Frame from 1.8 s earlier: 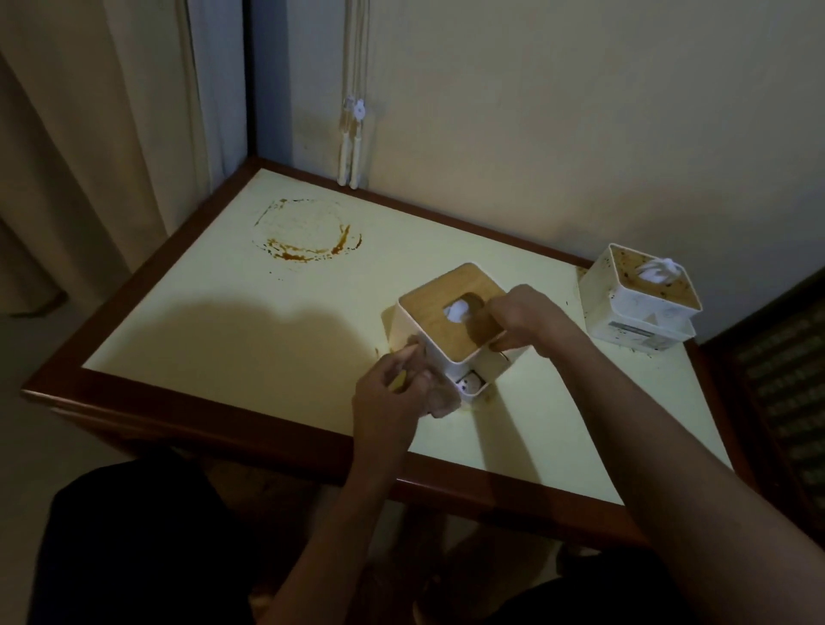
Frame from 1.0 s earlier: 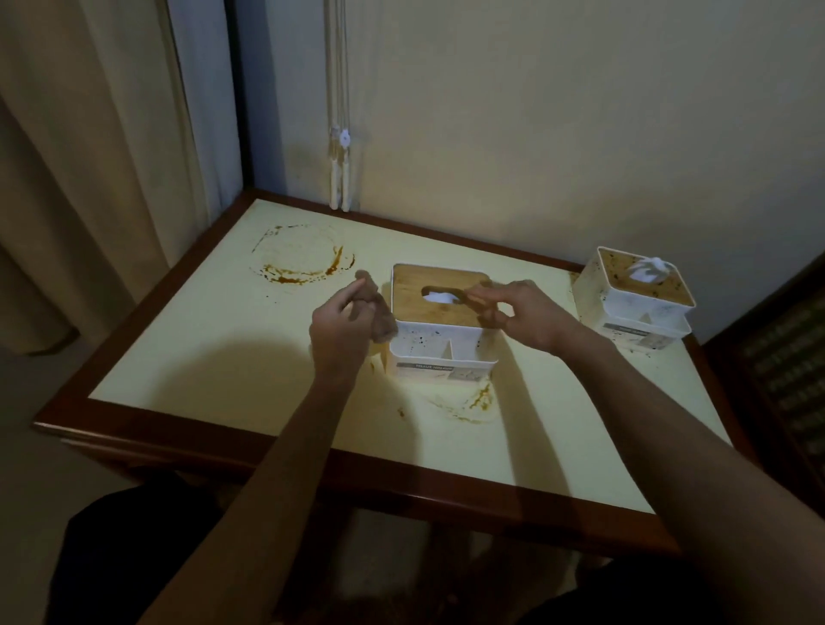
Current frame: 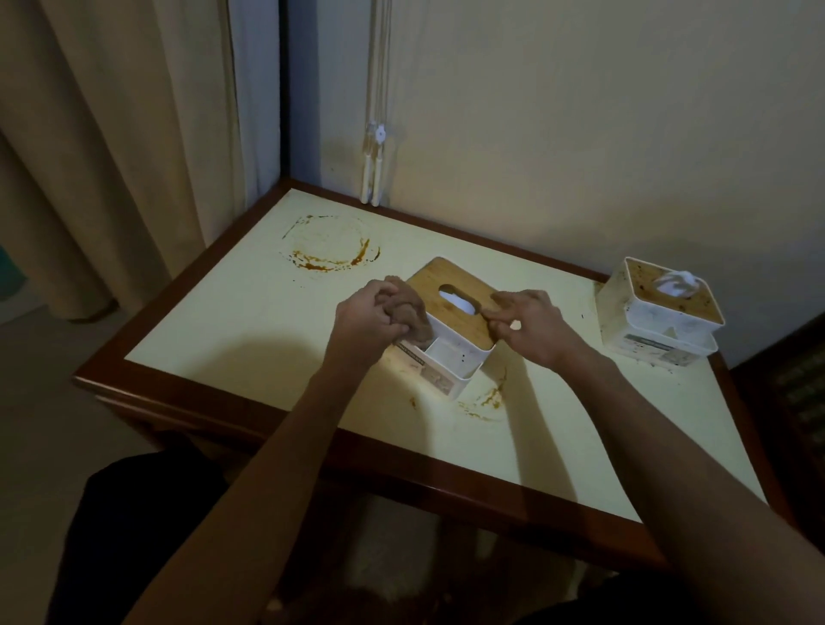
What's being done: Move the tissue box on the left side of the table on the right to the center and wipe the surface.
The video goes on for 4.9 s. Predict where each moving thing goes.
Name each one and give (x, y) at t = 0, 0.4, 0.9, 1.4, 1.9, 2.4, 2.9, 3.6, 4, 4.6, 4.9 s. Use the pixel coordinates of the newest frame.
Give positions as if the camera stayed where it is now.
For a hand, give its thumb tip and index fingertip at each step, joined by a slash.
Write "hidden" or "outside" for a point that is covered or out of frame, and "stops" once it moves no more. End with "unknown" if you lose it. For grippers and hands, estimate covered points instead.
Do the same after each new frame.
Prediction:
white tissue box with wooden lid: (445, 325) (446, 325) (446, 322) (449, 321) (441, 316) (440, 315) (442, 311) (439, 318) (437, 318) (464, 323) (481, 307)
brown cleaning cloth: (407, 312) (407, 319) (426, 325) (426, 324) (457, 350) (452, 351) (458, 351) (352, 320) (323, 331) stops
left hand: (404, 328)/(395, 294) (398, 329)/(394, 321) (424, 330)/(418, 320) (417, 326)/(415, 317) (443, 355)/(442, 345) (455, 352)/(432, 326) (460, 352)/(460, 342) (356, 314)/(344, 311) (366, 326)/(369, 277) (419, 316)/(409, 292) (451, 266)/(436, 253)
right hand: (494, 321)/(479, 312) (483, 324)/(478, 308) (477, 327)/(471, 299) (476, 327)/(467, 301) (476, 325)/(467, 300) (478, 326)/(468, 302) (475, 328)/(467, 304) (476, 323)/(465, 302) (440, 351)/(465, 296) (474, 357)/(514, 305) (512, 313)/(524, 300)

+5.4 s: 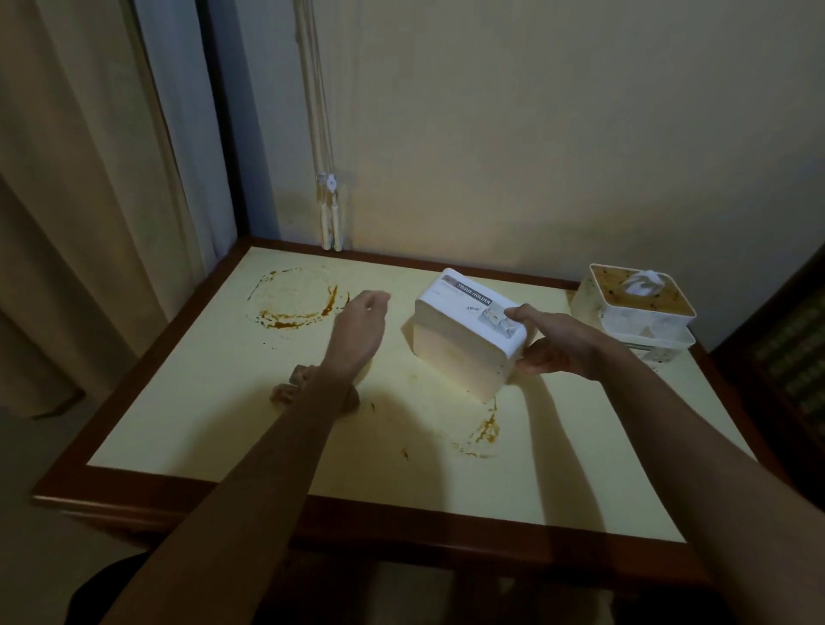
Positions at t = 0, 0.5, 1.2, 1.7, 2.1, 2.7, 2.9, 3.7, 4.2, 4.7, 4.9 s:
white tissue box with wooden lid: (469, 331) (469, 332) (477, 332) (478, 330) (466, 327) (470, 328) (467, 326) (469, 331) (469, 331) (480, 328) (487, 329)
brown cleaning cloth: (307, 388) (327, 392) (437, 313) (413, 306) (507, 377) (438, 356) (488, 403) (430, 394) (351, 394) stops
left hand: (383, 297)/(389, 296) (340, 388)/(332, 390) (441, 329)/(443, 316) (421, 320)/(417, 312) (510, 394)/(506, 380) (455, 371)/(448, 360) (488, 416)/(486, 405) (422, 408)/(432, 395) (409, 292)/(398, 287) (450, 308)/(441, 287) (438, 335)/(424, 316)
right hand: (504, 314)/(508, 336) (510, 306)/(527, 306) (492, 304)/(478, 282) (497, 306)/(480, 284) (496, 305)/(480, 284) (497, 306)/(482, 283) (497, 305)/(481, 283) (497, 306)/(482, 284) (507, 300)/(542, 289) (507, 313)/(525, 309) (506, 333)/(531, 300)

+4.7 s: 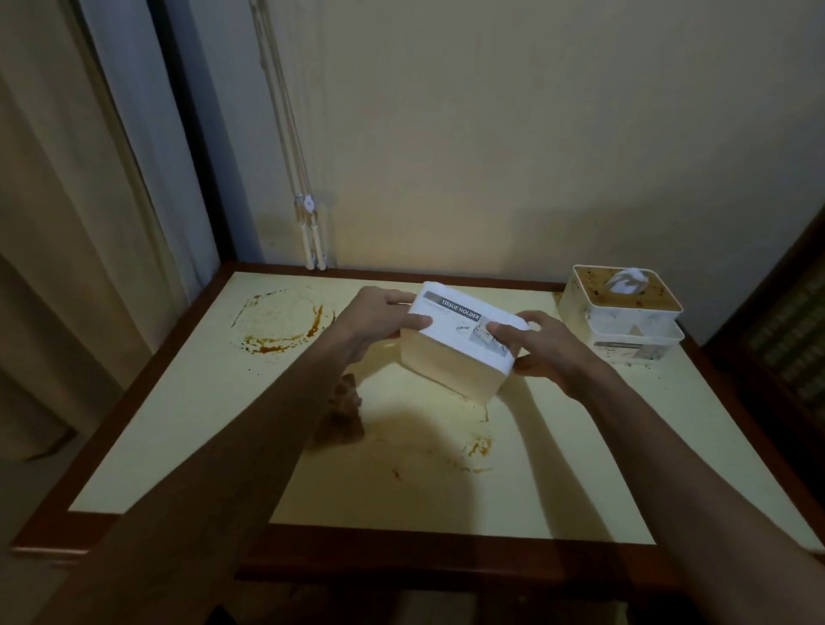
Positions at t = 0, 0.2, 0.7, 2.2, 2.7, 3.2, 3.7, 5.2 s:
white tissue box with wooden lid: (462, 340) (467, 341) (463, 381) (462, 388) (461, 386) (462, 386) (468, 356) (468, 356)
brown cleaning cloth: (339, 412) (339, 412) (339, 412) (339, 412) (339, 412) (339, 412) (339, 412) (233, 376)
left hand: (429, 322)/(420, 301) (418, 350)/(404, 333) (430, 428)/(392, 374) (454, 346)/(442, 342) (459, 333)/(455, 329) (458, 322)/(451, 315) (434, 353)/(405, 334) (240, 363)/(244, 348)
right hand: (488, 323)/(507, 317) (487, 344)/(511, 308) (483, 424)/(508, 366) (488, 368)/(489, 334) (488, 368)/(489, 336) (488, 368)/(491, 335) (491, 365)/(501, 329) (348, 379)/(343, 356)

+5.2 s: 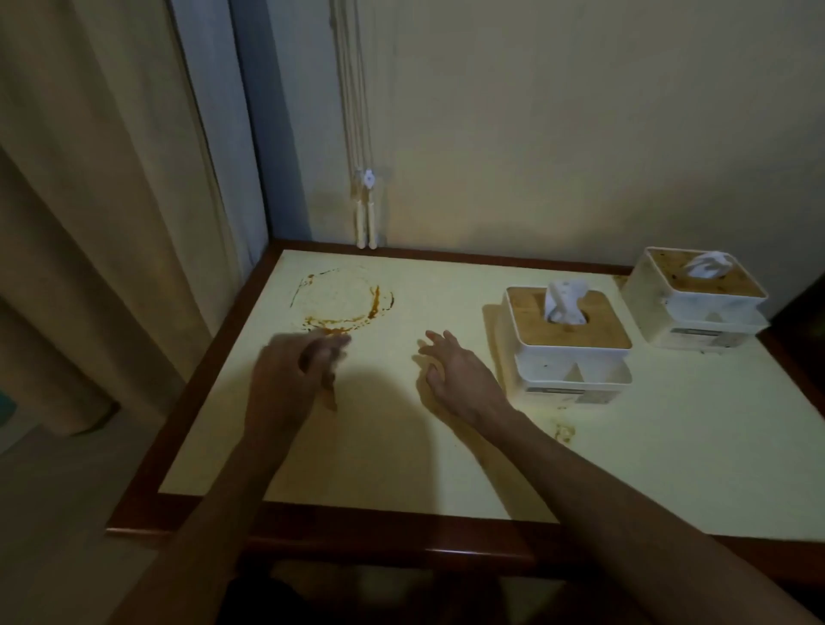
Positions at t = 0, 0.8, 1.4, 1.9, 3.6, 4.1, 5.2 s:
brown cleaning cloth: (320, 360) (290, 343) (369, 327) (275, 312) (358, 267) (269, 304) (290, 370)
left hand: (328, 347)/(328, 330) (315, 346)/(303, 322) (420, 356)/(417, 314) (310, 323)/(288, 292) (380, 285)/(363, 265) (297, 302)/(284, 281) (326, 362)/(312, 342)
right hand: (432, 364)/(421, 340) (421, 340)/(444, 315) (453, 337)/(457, 314) (449, 339)/(458, 315) (453, 342)/(460, 317) (450, 328)/(455, 320) (459, 330)/(452, 328)

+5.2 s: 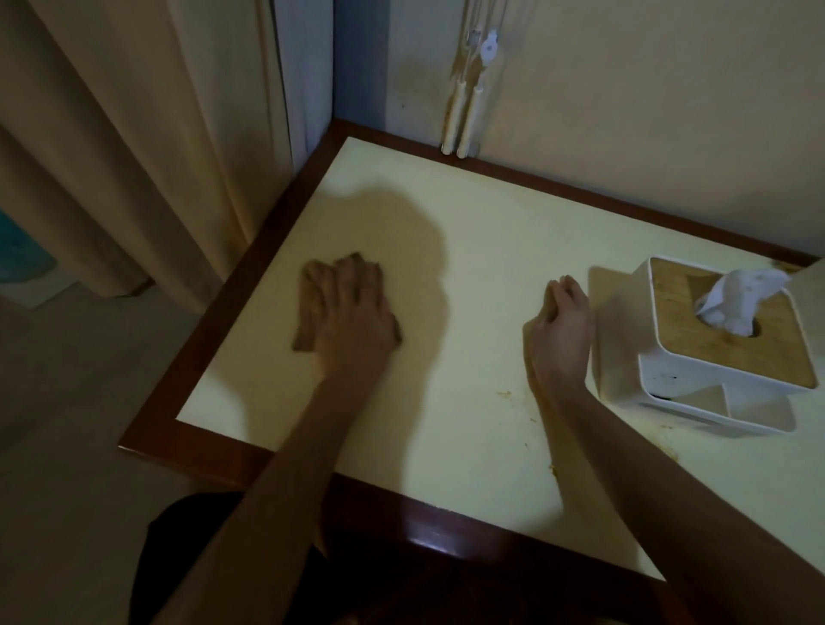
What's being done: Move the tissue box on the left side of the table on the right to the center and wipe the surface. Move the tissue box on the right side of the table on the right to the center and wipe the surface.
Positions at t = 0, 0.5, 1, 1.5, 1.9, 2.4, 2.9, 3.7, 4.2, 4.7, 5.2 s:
white tissue box with wooden lid: (709, 347) (709, 347) (709, 347) (709, 347) (711, 356) (693, 340) (467, 233) (408, 174) stops
brown cleaning cloth: (340, 305) (319, 339) (287, 337) stops
left hand: (384, 302)/(369, 270) (368, 339)/(364, 294) (376, 332)/(380, 296) (664, 375)/(629, 312) (737, 380)/(673, 301) (688, 348)/(650, 277) (432, 233)/(415, 168) (369, 167)/(362, 113) (596, 248)/(591, 211) outside outside
right hand: (557, 296)/(545, 290) (557, 305)/(542, 302) (557, 362)/(542, 334) outside (767, 384)/(797, 342) (778, 372)/(783, 333) (514, 246)/(524, 219) (433, 177)/(456, 159) (673, 314)/(688, 289) outside outside

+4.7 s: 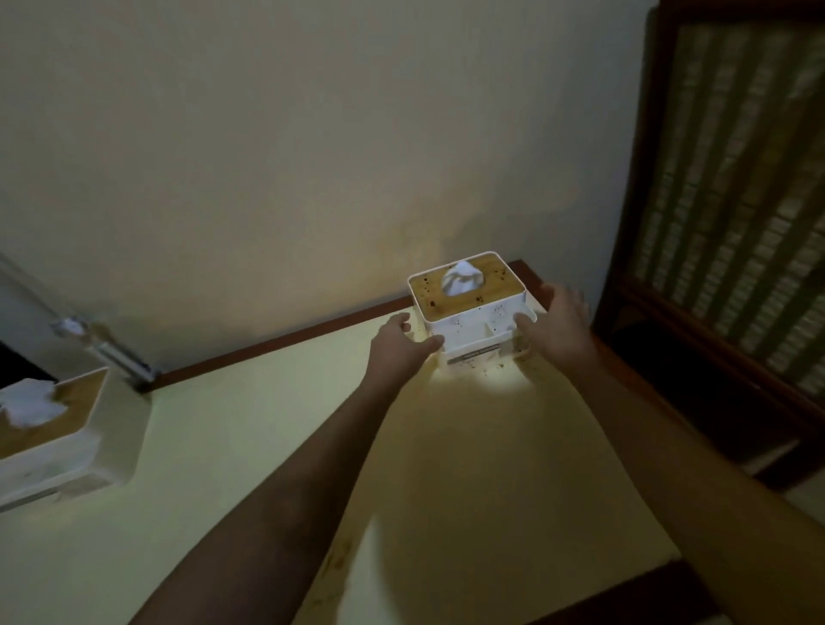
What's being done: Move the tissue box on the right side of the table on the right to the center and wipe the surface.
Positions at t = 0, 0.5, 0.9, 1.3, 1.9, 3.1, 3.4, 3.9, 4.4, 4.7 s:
white tissue box with speckled wooden lid: (472, 307) (458, 321) (335, 419) (252, 516) (238, 531) (223, 541) (223, 545) (248, 523) (251, 523) (257, 517)
brown cleaning cloth: outside outside outside outside outside outside (59, 542) (174, 470) (185, 471) (176, 517)
left hand: (443, 338)/(407, 312) (441, 339)/(432, 313) (296, 458)/(282, 410) (177, 585)/(172, 522) (20, 617)/(19, 588) outside (39, 553)/(46, 525) (159, 469)/(164, 454) (168, 474)/(193, 436) (163, 518)/(184, 502)
right hand: (518, 316)/(543, 287) (500, 318)/(494, 304) (374, 417)/(385, 389) (279, 525)/(308, 473) (243, 531)/(250, 475) (197, 493)/(223, 504) (243, 469)/(257, 458) (271, 468)/(271, 413) (256, 514)/(257, 421) (262, 510)/(265, 422)

